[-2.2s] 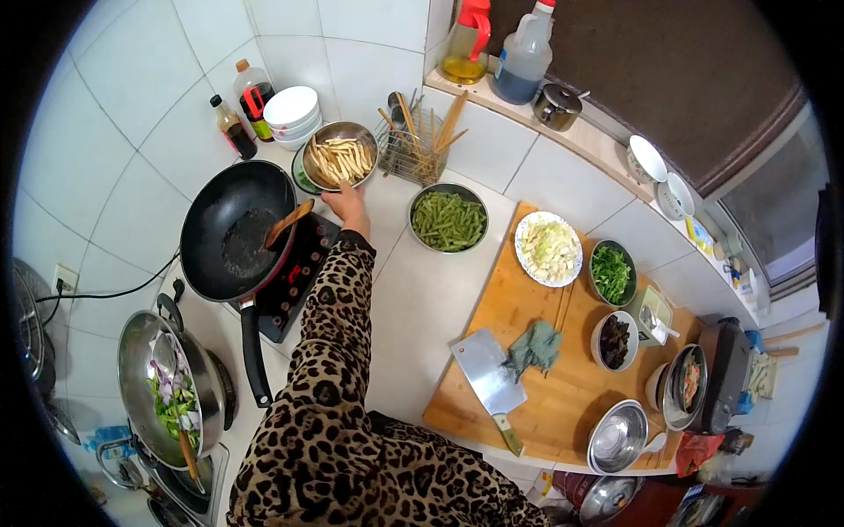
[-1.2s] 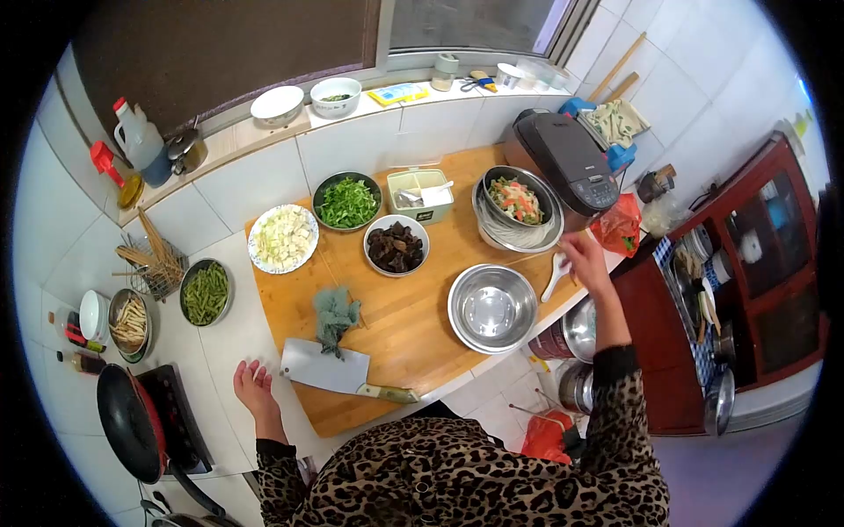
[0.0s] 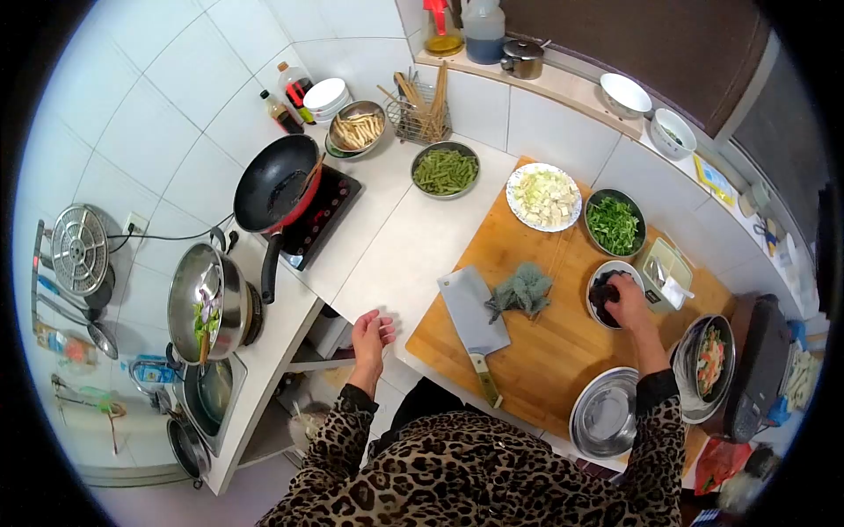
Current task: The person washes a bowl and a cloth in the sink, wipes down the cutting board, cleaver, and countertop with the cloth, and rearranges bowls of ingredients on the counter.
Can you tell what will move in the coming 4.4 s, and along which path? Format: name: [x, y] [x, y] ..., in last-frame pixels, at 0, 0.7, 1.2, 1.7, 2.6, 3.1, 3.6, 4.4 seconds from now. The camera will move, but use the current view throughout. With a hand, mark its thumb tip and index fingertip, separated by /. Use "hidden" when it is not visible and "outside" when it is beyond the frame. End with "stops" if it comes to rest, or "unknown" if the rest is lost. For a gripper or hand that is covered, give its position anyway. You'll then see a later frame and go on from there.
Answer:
steel bowl of tofu strips: [356, 128] [356, 128] [355, 134] [363, 138] [352, 130] [370, 188] [376, 196] [382, 194]
handful of dark wood ear mushrooms: [605, 292] [623, 286] [644, 290] [638, 288] [593, 254] [429, 145] [355, 125] [348, 136]
left hand: [376, 318]/[377, 312] [359, 168]/[362, 170] [350, 161]/[355, 158] [364, 161]/[360, 156] [351, 155]/[346, 149] [366, 223]/[363, 216] [371, 230]/[369, 224] [372, 228]/[371, 220]
right hand: [609, 306]/[610, 281] [620, 296]/[624, 280] [653, 286]/[654, 280] [646, 280]/[648, 273] [597, 244]/[598, 234] [424, 147]/[421, 141] [350, 126]/[351, 122] [343, 138]/[341, 132]

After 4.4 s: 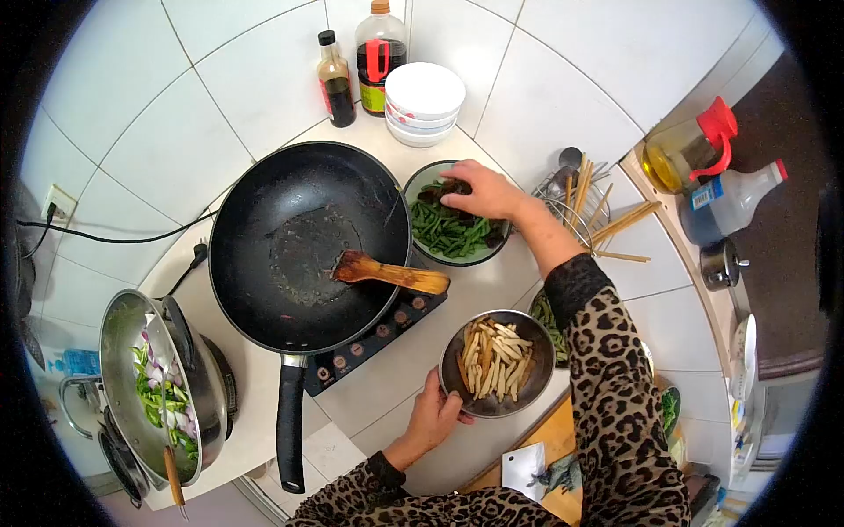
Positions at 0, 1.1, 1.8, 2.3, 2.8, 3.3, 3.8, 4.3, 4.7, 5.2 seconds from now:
steel bowl of tofu strips: [496, 362] [471, 227] stops
left hand: [458, 394]/[452, 368] [465, 267]/[456, 251] [470, 439]/[469, 424] [307, 503]/[322, 510] [315, 502]/[294, 500] outside/[336, 526] outside [226, 525]/[218, 512] [238, 512]/[239, 504] [332, 520]/[335, 509]
right hand: [448, 197]/[444, 178] [720, 470]/[709, 463] outside outside outside/[390, 524] outside outside unknown

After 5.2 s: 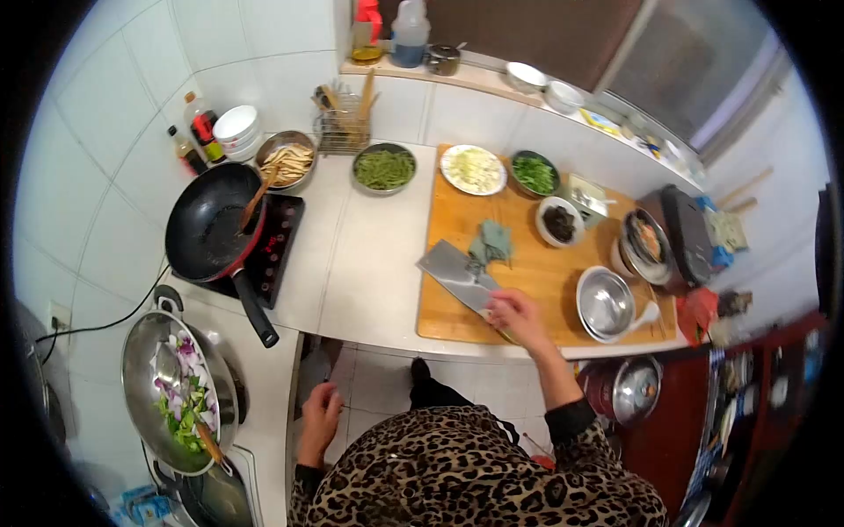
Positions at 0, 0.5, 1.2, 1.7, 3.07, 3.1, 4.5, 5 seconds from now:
steel bowl of tofu strips: [285, 159] [285, 159] [285, 159] [286, 143] [329, 57] [330, 59] [292, 156] [289, 159]
small clump of dark wood ear mushrooms: hidden hidden hidden hidden [274, 152] [273, 152] [346, 214] [348, 212]
left hand: [339, 395]/[336, 386] [379, 311]/[374, 306] [343, 292]/[342, 291] [349, 288]/[348, 287] [284, 148]/[268, 145] [284, 149]/[270, 145] [341, 212]/[342, 209] [342, 209]/[343, 207]
right hand: [499, 304]/[493, 298] [498, 250]/[491, 249] [308, 155]/[320, 147] [312, 148]/[310, 146] [366, 60]/[358, 62] [367, 61]/[360, 63] [316, 155]/[315, 153] [357, 160]/[352, 168]

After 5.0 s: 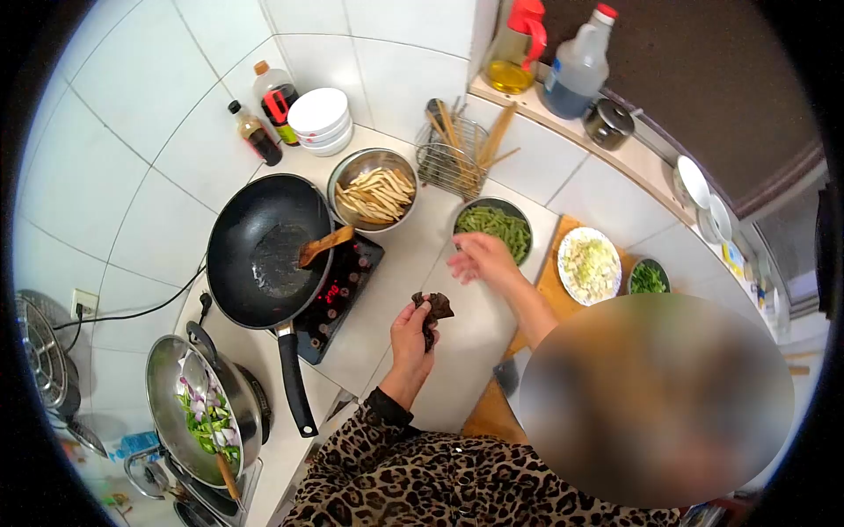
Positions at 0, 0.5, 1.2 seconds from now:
small clump of dark wood ear mushrooms: [433, 311] [448, 355] [425, 376]
left hand: [427, 305]/[429, 301] [442, 347]/[444, 345] [420, 371]/[423, 366]
right hand: [464, 240]/[455, 241] [564, 400]/[555, 395] [628, 371]/[624, 363]

